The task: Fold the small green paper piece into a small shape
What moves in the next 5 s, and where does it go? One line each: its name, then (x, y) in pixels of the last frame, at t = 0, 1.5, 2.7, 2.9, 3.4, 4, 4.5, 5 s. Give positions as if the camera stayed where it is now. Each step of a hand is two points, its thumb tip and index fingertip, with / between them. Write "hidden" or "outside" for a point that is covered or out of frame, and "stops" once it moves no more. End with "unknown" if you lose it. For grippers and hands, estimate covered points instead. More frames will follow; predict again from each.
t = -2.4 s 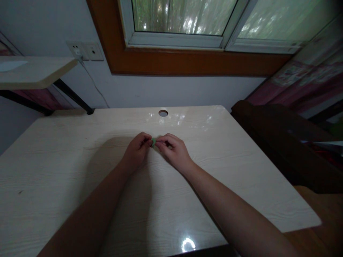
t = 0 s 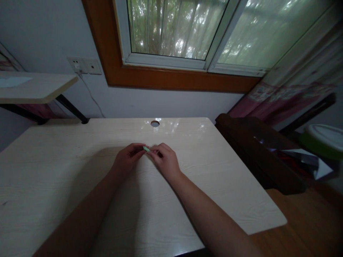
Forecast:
right hand: (148, 153)/(149, 151) (153, 152)/(149, 151) (155, 151)/(151, 150) (155, 152)/(151, 150) (154, 154)/(149, 152) (150, 156)/(148, 152) (152, 152)/(150, 151) (152, 153)/(150, 153)

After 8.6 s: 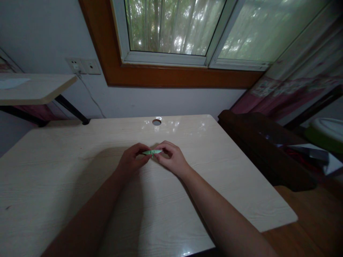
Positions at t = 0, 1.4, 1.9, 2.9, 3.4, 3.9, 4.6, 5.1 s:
left hand: (150, 156)/(149, 152) (148, 149)/(145, 146) (148, 149)/(146, 145) (148, 148)/(148, 145) (147, 147)/(149, 146) (149, 151)/(151, 148) (148, 150)/(148, 147) (147, 151)/(147, 149)
right hand: (156, 155)/(154, 152) (154, 155)/(151, 158) (155, 157)/(152, 157) (156, 154)/(154, 154) (156, 153)/(153, 152) stops

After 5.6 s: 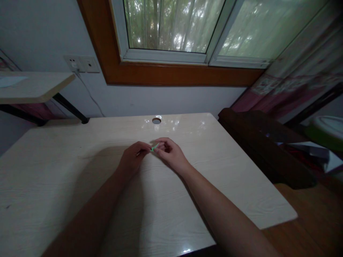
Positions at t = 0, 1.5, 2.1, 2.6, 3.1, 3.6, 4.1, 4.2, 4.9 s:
left hand: (148, 151)/(149, 151) (150, 153)/(148, 150) (148, 151)/(147, 142) (148, 151)/(148, 146) stops
right hand: (155, 151)/(155, 144) (152, 154)/(154, 148) (154, 151)/(153, 147) (156, 151)/(152, 149) (156, 150)/(154, 149) (156, 150)/(152, 149) stops

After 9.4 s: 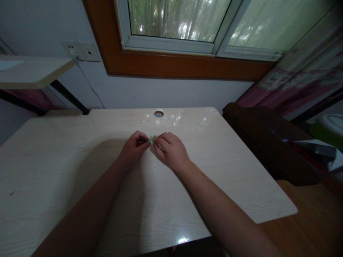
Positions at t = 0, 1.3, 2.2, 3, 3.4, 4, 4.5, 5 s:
left hand: (150, 143)/(147, 141) (153, 144)/(151, 141) (153, 144)/(148, 132) (152, 143)/(148, 133) (153, 144)/(149, 137) stops

